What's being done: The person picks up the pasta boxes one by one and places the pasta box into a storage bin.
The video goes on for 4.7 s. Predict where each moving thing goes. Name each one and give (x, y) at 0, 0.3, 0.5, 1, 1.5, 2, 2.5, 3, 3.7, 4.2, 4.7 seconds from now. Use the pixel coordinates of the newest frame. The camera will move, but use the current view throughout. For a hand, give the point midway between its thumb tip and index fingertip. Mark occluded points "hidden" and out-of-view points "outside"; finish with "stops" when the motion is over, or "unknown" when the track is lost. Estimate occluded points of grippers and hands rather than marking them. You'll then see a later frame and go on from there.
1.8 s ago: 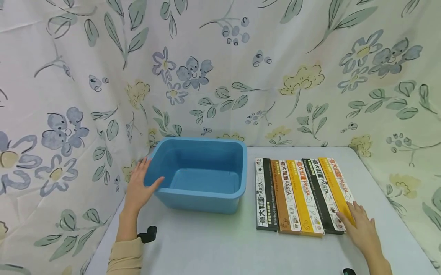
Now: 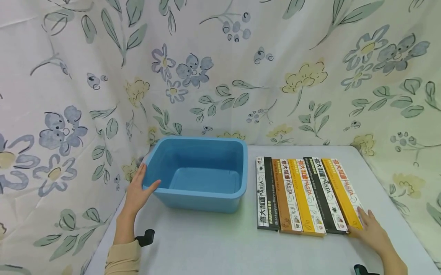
yellow and white pasta box: (343, 192) (345, 193) (346, 193) (347, 193) (348, 192) (350, 186) (346, 177) (340, 172) (321, 166) (307, 163) (292, 165)

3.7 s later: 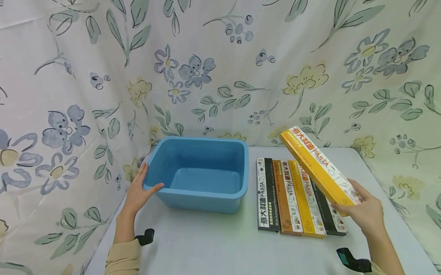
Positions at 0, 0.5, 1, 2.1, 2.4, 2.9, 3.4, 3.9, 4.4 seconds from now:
yellow and white pasta box: (322, 167) (308, 164) (293, 166) (269, 163) (258, 164) (248, 165) (227, 165) (214, 172) (209, 179)
right hand: (343, 194) (332, 191) (320, 190) (299, 180) (289, 177) (279, 172) (256, 167) (236, 171) (224, 175)

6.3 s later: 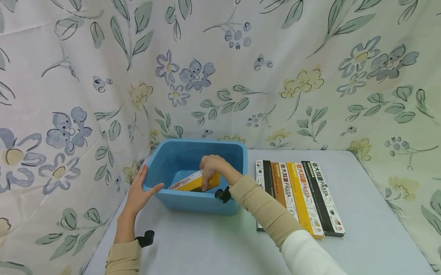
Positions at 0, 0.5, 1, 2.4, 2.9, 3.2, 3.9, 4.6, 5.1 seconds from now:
yellow and white pasta box: (194, 183) (202, 190) stops
black and white pasta box: (322, 196) (322, 196) (322, 196) (322, 196) (316, 179) (317, 180) (319, 181) stops
right hand: (200, 179) (197, 179) (208, 169) (318, 198) (335, 220) (334, 222) (340, 221) (336, 218) (334, 219)

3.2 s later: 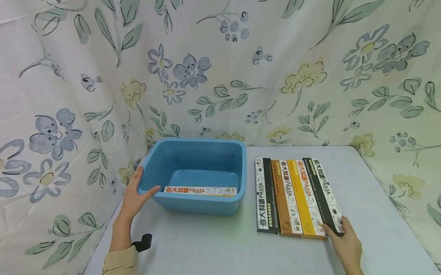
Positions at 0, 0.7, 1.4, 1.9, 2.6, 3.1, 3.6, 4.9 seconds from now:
black and white pasta box: (323, 195) (325, 194) (325, 194) (325, 193) (326, 193) (329, 194) (330, 188) (322, 177)
right hand: (337, 222) (342, 221) (339, 218) (336, 218) (337, 219) (340, 219) (341, 213) (337, 202)

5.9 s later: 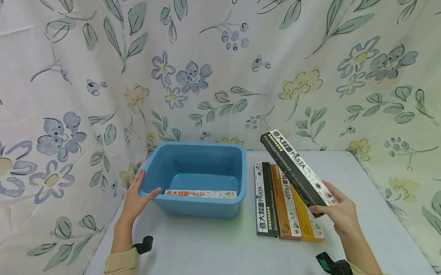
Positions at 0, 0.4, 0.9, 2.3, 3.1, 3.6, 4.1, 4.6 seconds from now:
black and white pasta box: (299, 170) (287, 168) (273, 167) (224, 158) (206, 163) (203, 164) (200, 168) (195, 171)
right hand: (318, 196) (308, 194) (298, 189) (252, 167) (225, 161) (218, 159) (209, 163) (204, 165)

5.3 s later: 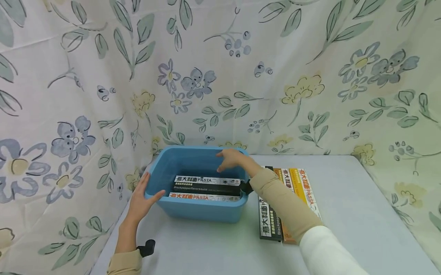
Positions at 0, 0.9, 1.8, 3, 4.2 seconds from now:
yellow and white pasta box: (305, 195) (305, 195) (306, 202) (314, 207) (320, 196)
right hand: (215, 163) (274, 168) (314, 226) (328, 236) (336, 225)

